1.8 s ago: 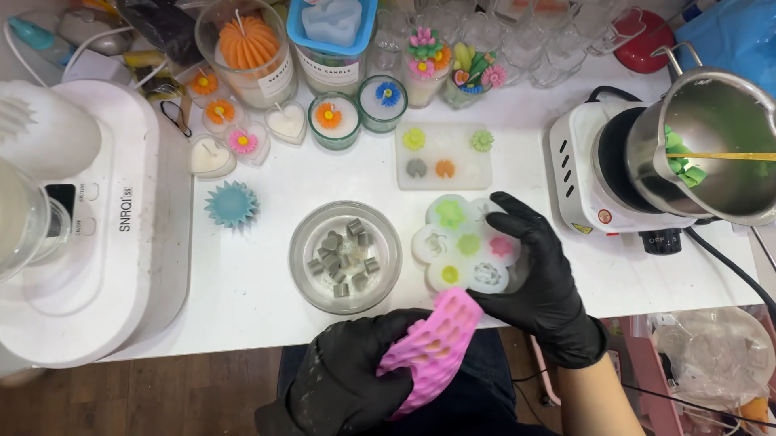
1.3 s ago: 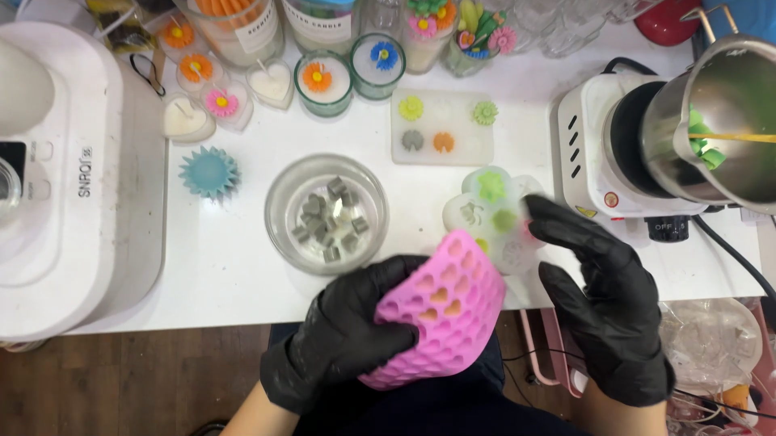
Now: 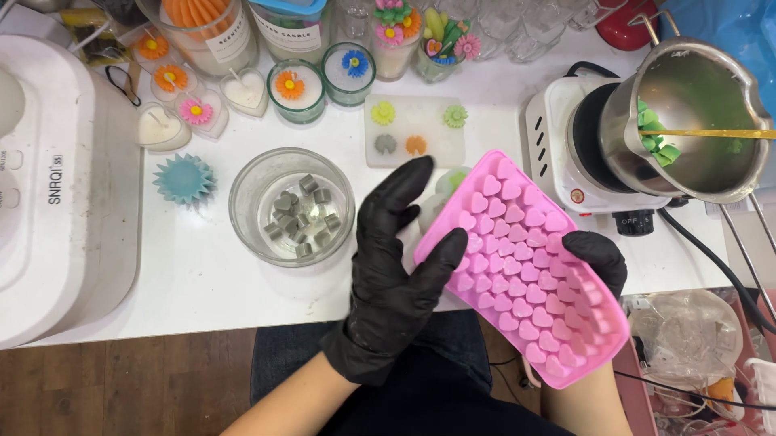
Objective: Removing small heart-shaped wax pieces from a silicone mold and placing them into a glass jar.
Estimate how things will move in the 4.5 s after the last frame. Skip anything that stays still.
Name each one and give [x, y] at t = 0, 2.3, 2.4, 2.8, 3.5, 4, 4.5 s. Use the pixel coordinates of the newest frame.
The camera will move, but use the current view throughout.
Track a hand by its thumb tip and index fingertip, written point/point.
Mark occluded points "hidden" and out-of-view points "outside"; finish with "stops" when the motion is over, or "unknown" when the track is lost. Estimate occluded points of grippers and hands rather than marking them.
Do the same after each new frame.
pink silicone heart mold: [524, 266] hidden [128, 354] [215, 318] [242, 286] [259, 283] [273, 278]
glass jar with wax hearts: [292, 207] [254, 200] [244, 211] [132, 236] stops
right hand: [565, 265]/[556, 247] [325, 250]/[334, 193] [332, 237]/[318, 191] [304, 233]/[286, 190] [322, 221]/[317, 200] [309, 209]/[311, 194] [307, 197]/[321, 188]

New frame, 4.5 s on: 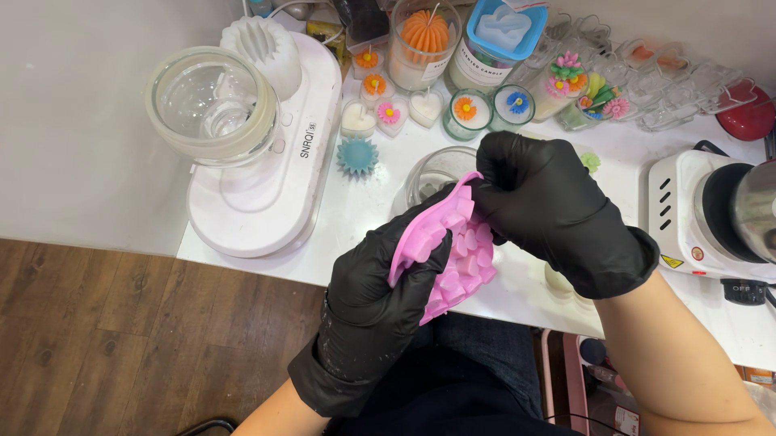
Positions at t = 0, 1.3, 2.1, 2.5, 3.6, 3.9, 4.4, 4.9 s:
pink silicone heart mold: [451, 248] [438, 246] [447, 238] [455, 243] [468, 237] [446, 227] [467, 212] [462, 223]
left hand: [444, 248]/[444, 195] [423, 214]/[429, 179] [426, 191]/[434, 161] [441, 203]/[450, 157] [451, 206]/[462, 167] [426, 183]/[436, 157] [450, 191]/[448, 149] [441, 195]/[447, 162]
right hand: [475, 194]/[488, 190] [482, 193]/[461, 171] [487, 191]/[471, 162] [477, 191]/[498, 175] [478, 192]/[488, 179] [476, 176]/[475, 153] [469, 187]/[468, 140] [466, 170]/[472, 163]

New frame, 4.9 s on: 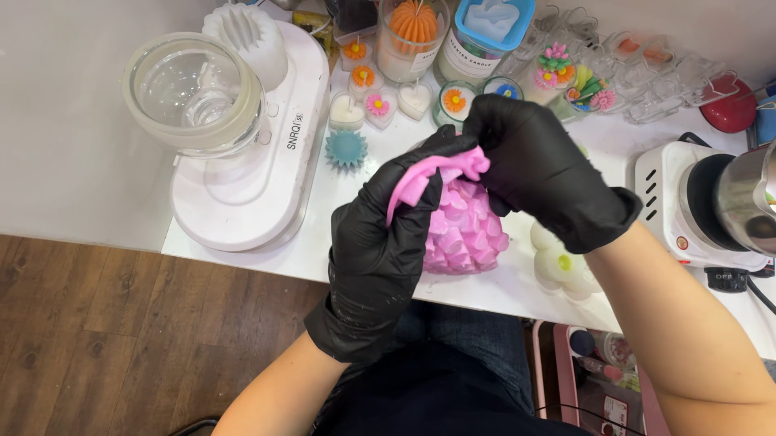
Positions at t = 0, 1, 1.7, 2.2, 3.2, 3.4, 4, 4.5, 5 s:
pink silicone heart mold: [455, 212] [425, 177] [430, 171] [455, 174] [468, 175] [464, 162] [467, 174] [469, 179] [473, 183]
left hand: [435, 181]/[441, 148] [384, 148]/[376, 117] [399, 144]/[393, 113] [430, 152]/[425, 117] [453, 152]/[449, 115] [457, 159]/[449, 110] [461, 159]/[441, 105] [463, 161]/[453, 116] [464, 182]/[470, 147]
right hand: [459, 159]/[465, 151] [479, 154]/[462, 117] [488, 165]/[467, 115] [457, 175]/[453, 110] [464, 162]/[461, 121] [470, 153]/[474, 120] [486, 164]/[490, 134] [496, 150]/[497, 117] [494, 166]/[506, 136]

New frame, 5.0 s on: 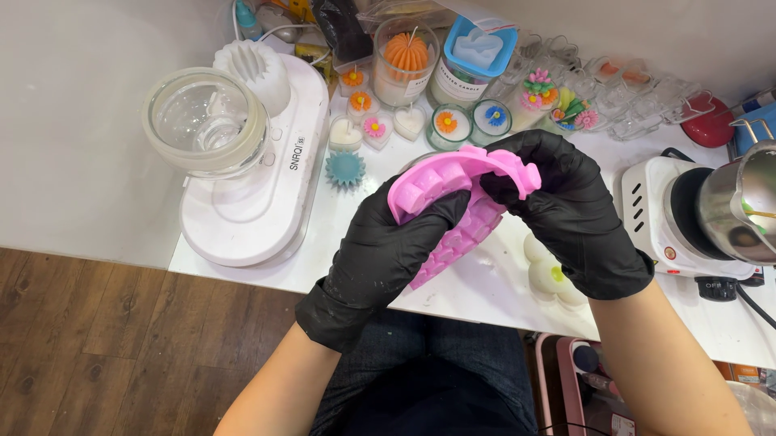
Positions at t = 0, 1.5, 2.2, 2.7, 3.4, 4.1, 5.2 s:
pink silicone heart mold: [464, 206] [507, 311] [478, 216] [452, 172] [387, 151] [411, 169] [414, 165]
left hand: [455, 206]/[459, 173] [457, 312]/[461, 293] [423, 179]/[460, 151] [448, 184]/[437, 133] [426, 202]/[393, 156] [426, 186]/[402, 147] [413, 182]/[387, 134]
right hand: [483, 189]/[493, 161] [579, 332]/[602, 312] [537, 204]/[530, 186] [503, 169]/[486, 151] [461, 192]/[469, 172] [455, 185]/[454, 162] [478, 192]/[462, 149]

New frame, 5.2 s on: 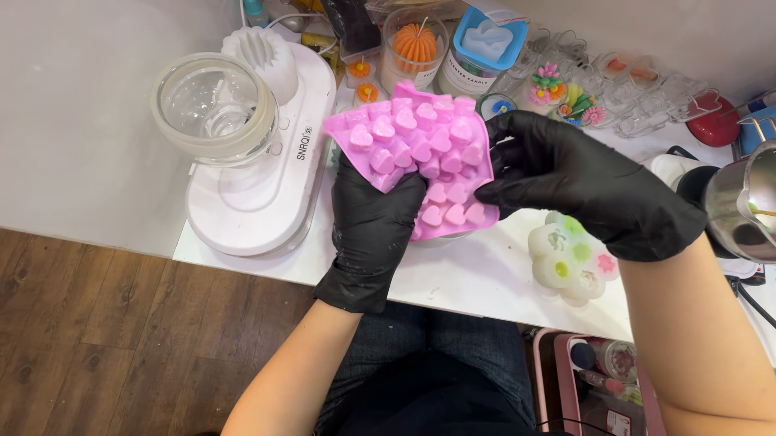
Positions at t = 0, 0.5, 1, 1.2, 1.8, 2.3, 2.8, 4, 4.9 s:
pink silicone heart mold: [424, 160] [419, 163] [428, 166] [434, 164] [432, 153] [438, 145] [451, 148] [453, 143] [430, 148]
left hand: [423, 177]/[398, 128] [416, 174]/[384, 125] [428, 178]/[397, 131] [438, 184]/[409, 137] [443, 198]/[407, 117] [443, 198]/[412, 110] [461, 171]/[438, 110] [469, 192]/[439, 100] [452, 181]/[414, 113]
right hand: [489, 189]/[473, 145] [477, 186]/[459, 162] [482, 187]/[482, 171] [483, 185]/[470, 159] [502, 170]/[491, 145] [509, 186]/[484, 165] [489, 200]/[472, 155] [496, 186]/[483, 155] [463, 165]/[455, 145]

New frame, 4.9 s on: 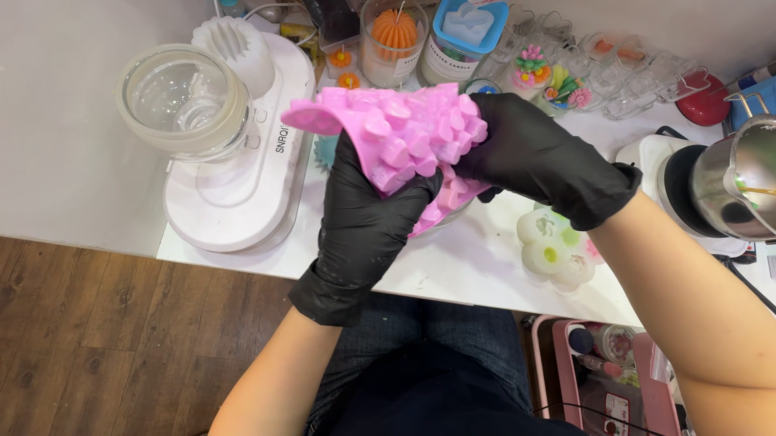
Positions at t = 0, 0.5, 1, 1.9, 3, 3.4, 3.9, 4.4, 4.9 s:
pink silicone heart mold: [410, 143] [438, 136] [432, 128] [395, 139] [395, 137] [393, 133] [399, 136] [405, 127] [413, 138]
left hand: [432, 176]/[390, 108] [437, 183]/[388, 87] [439, 164]/[383, 90] [408, 169]/[359, 102] [415, 171]/[358, 102] [419, 173]/[361, 115] [433, 170]/[376, 115] [430, 155]/[380, 105] [449, 179]/[413, 122]
right hand: [444, 159]/[437, 139] [483, 171]/[473, 151] [477, 179]/[464, 139] [479, 170]/[460, 154] [458, 174]/[451, 156] [444, 168]/[442, 131] [445, 173]/[439, 134] [454, 165]/[439, 146] [463, 165]/[451, 141]

